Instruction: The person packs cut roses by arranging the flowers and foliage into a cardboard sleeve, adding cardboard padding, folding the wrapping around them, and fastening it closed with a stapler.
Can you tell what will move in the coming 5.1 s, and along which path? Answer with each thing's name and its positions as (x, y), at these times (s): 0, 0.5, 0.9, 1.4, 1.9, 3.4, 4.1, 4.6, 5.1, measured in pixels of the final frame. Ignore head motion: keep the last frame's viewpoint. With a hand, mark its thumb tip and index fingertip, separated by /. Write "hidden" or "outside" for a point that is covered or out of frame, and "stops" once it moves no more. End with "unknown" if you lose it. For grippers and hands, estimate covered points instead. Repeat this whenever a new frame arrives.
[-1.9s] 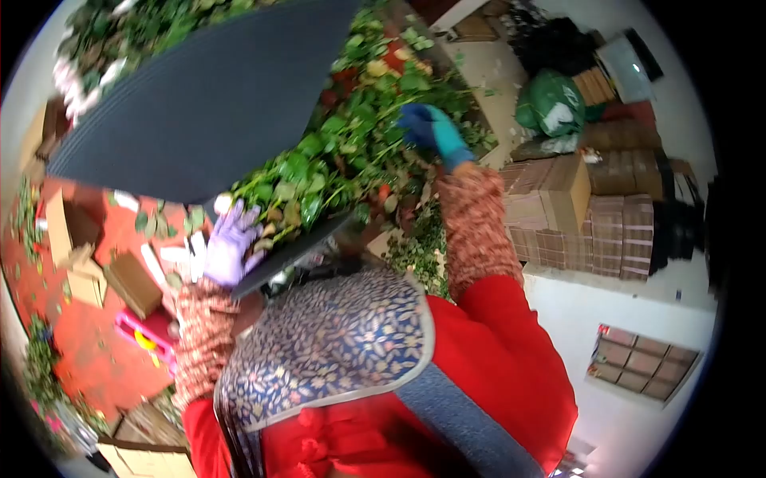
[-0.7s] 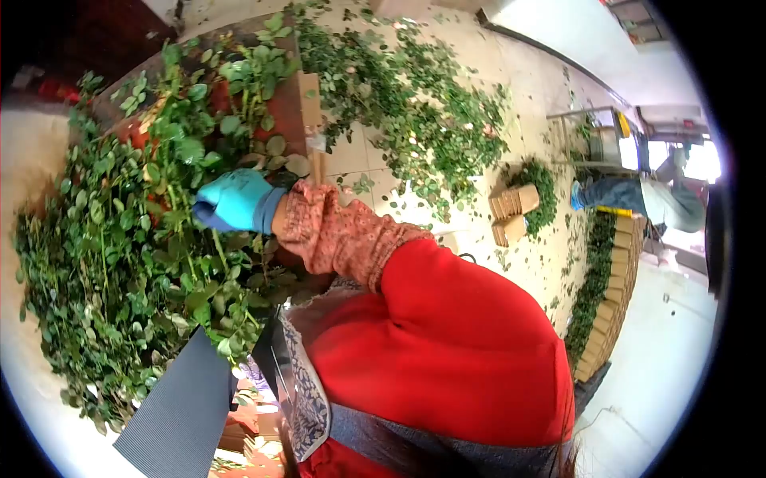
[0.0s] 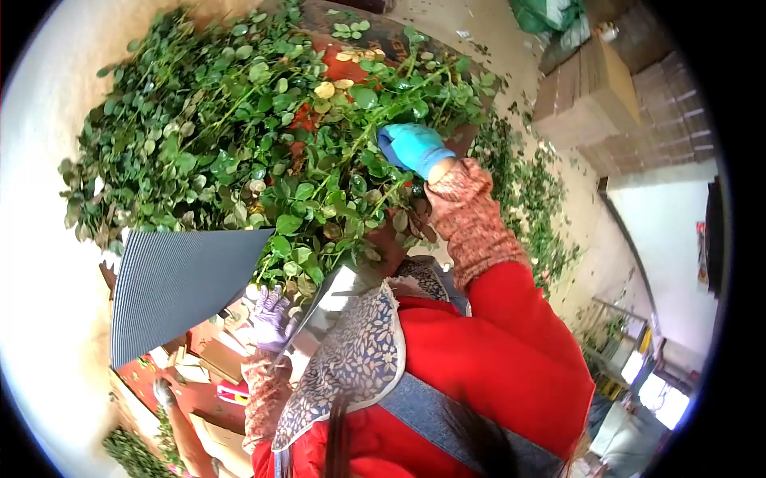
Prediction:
leafy pale pink rose: (341, 167) (322, 177) (317, 175) (314, 180) (317, 183) (265, 250) stops
left hand: (294, 317)/(286, 304) (296, 317)/(286, 302) (295, 318)/(286, 302) (295, 317)/(285, 302) (294, 317)/(285, 300) (274, 340)/(271, 332) (287, 335)/(290, 326) (279, 338)/(283, 328) (287, 317)/(292, 309)
right hand: (379, 139)/(387, 139) (371, 134)/(335, 127) (367, 136)/(331, 132) (363, 127)/(328, 126) (366, 128)/(337, 130) (274, 310)/(266, 308) (279, 302)/(275, 295) (302, 296)/(301, 290) (285, 281)/(280, 272)

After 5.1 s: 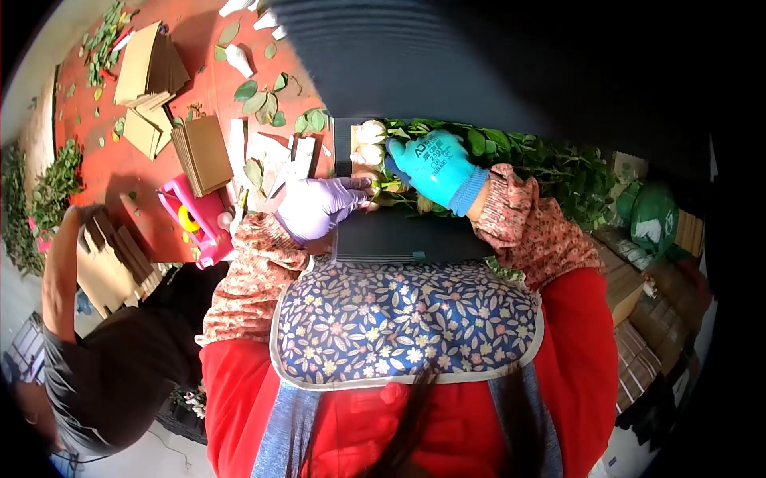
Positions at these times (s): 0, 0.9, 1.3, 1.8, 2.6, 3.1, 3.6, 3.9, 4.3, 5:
leafy pale pink rose: hidden hidden hidden hidden outside outside hidden (612, 15) hidden hidden
left hand: (361, 195)/(371, 190) (361, 196)/(375, 182) (359, 187)/(379, 165) (351, 190)/(364, 168) (357, 189)/(369, 167) (346, 179)/(353, 166) (345, 192)/(358, 174) (49, 270)/(73, 138) unknown
right hand: (402, 164)/(405, 151) (407, 175)/(400, 162) (398, 148)/(393, 137) (372, 159)/(374, 156) (515, 155)/(496, 140) outside unknown

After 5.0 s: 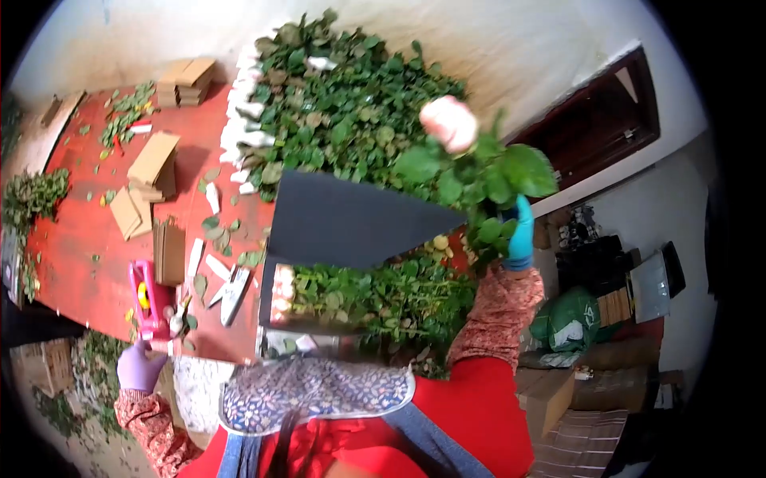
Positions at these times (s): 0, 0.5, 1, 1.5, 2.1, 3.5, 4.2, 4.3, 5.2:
black corrugated wrapping sleeve: (341, 247) (341, 247) (341, 247) (341, 247) (341, 247) (341, 247) (341, 247) (341, 247) (302, 312)
leafy pale pink rose: (485, 173) (451, 294) (347, 278) (342, 284) (340, 284) (347, 280) (363, 286) (363, 286) hidden
left hand: (162, 358)/(145, 350) (256, 307)/(267, 297) (283, 295)/(281, 291) (282, 313)/(288, 289) (287, 298)/(294, 276) (284, 309)/(290, 294) (295, 298)/(297, 278) (295, 297)/(297, 277) (259, 292)/(264, 279)
right hand: (514, 197)/(496, 181) (494, 257)/(479, 244) (386, 276)/(382, 268) (375, 284)/(371, 271) (378, 282)/(375, 272) (312, 295)/(311, 278) (379, 276)/(376, 267) (402, 251)/(397, 234) (298, 297)/(299, 276)

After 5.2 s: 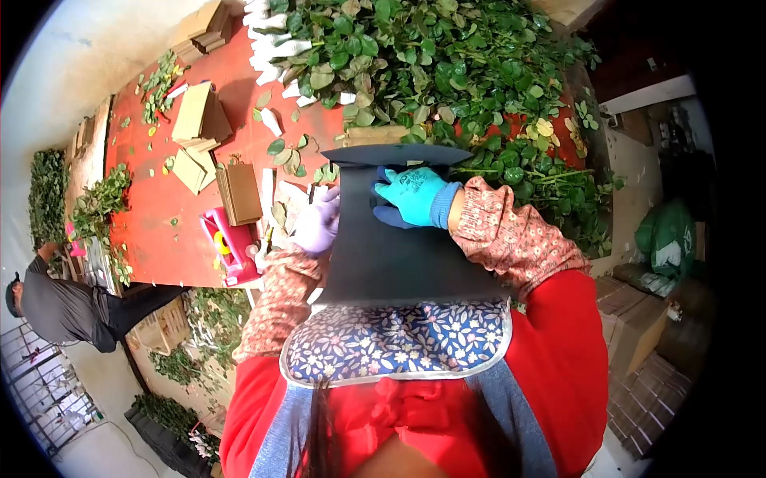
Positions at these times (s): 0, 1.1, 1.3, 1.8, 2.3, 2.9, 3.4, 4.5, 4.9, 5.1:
black corrugated wrapping sleeve: (389, 233) (406, 237) (410, 228) (408, 235) (401, 233) (395, 236) (402, 220) (406, 213) stops
brown cardboard pad: (242, 194) (385, 206) (383, 206) (374, 204) (369, 206) (370, 208) (377, 193) (378, 203) stops
rose with white mesh cover: hidden hidden hidden hidden hidden hidden hidden (396, 52) (430, 100) (427, 58)
left hand: (340, 212)/(344, 197) (368, 207)/(364, 203) (369, 209)/(361, 210) (358, 230)/(343, 210) (351, 218)/(335, 192) (371, 217)/(360, 175) (372, 210)/(366, 167) (382, 229)/(371, 190) (373, 226)/(363, 190) (363, 220)/(363, 190)
right hand: (383, 215)/(382, 188) (405, 225)/(390, 198) (406, 225)/(401, 204) (385, 231)/(364, 188) (385, 232)/(370, 187) (386, 229)/(376, 191) (386, 260)/(384, 235) (423, 68)/(418, 57) (435, 109)/(432, 97) (479, 99)/(475, 73)

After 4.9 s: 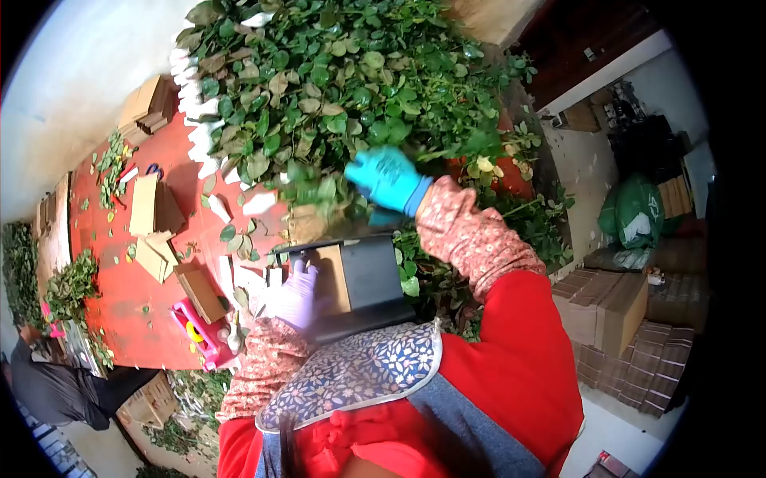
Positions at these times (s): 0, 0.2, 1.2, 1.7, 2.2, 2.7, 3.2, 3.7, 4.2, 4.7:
rose with white mesh cover: (353, 179) (348, 144) (585, 102) (403, 284) (407, 285) (391, 298) (390, 300) (390, 292) stops
rose with white mesh cover: hidden hidden hidden hidden hidden hidden hidden hidden (318, 144) (296, 199)
left hand: (326, 296)/(311, 266) (316, 293)/(311, 266) (312, 287)/(315, 260) (313, 286)/(318, 260) (321, 308)/(312, 266) (321, 310)/(312, 268) (326, 307)/(317, 271) (329, 309)/(327, 304) stops
right hand: (363, 181)/(358, 170) (395, 174)/(387, 152) (587, 157)/(581, 129) (430, 292)/(422, 284) (430, 292)/(419, 282) (361, 289)/(348, 269) (362, 288)/(345, 269) (354, 261)/(339, 250) (340, 145)/(337, 142) (364, 199)/(345, 187)

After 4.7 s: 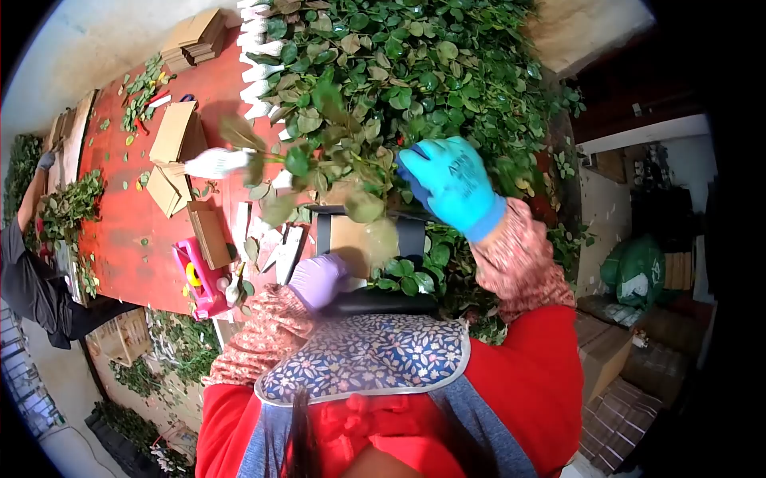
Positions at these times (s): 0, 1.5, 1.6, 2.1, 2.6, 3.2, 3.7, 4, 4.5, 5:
rose with white mesh cover: (353, 161) (424, 264) (424, 264) (424, 264) hidden hidden hidden hidden hidden hidden
rose with white mesh cover: hidden (368, 169) (362, 163) (349, 148) (387, 267) (409, 251) (418, 250) (418, 250) hidden hidden
rose with white mesh cover: hidden (405, 147) (405, 147) (405, 147) (405, 147) (405, 147) (405, 147) (403, 144) (370, 285) (413, 231)
left hand: (344, 283)/(346, 272) (348, 283)/(344, 266) (348, 284)/(343, 267) (346, 285)/(345, 265) (350, 276)/(349, 251) (343, 268)/(338, 247) (348, 271)/(347, 249) (348, 269)/(346, 248) (347, 278)/(344, 258) (343, 275)/(340, 255)
right hand: (423, 182)/(408, 164) (375, 158)/(374, 151) (368, 158)/(366, 152) (395, 155)/(378, 140) (415, 274)/(405, 258) (440, 254)/(430, 244) (443, 171)/(441, 163) (410, 150)/(409, 147) (427, 267)/(410, 248) (437, 234)/(427, 224)

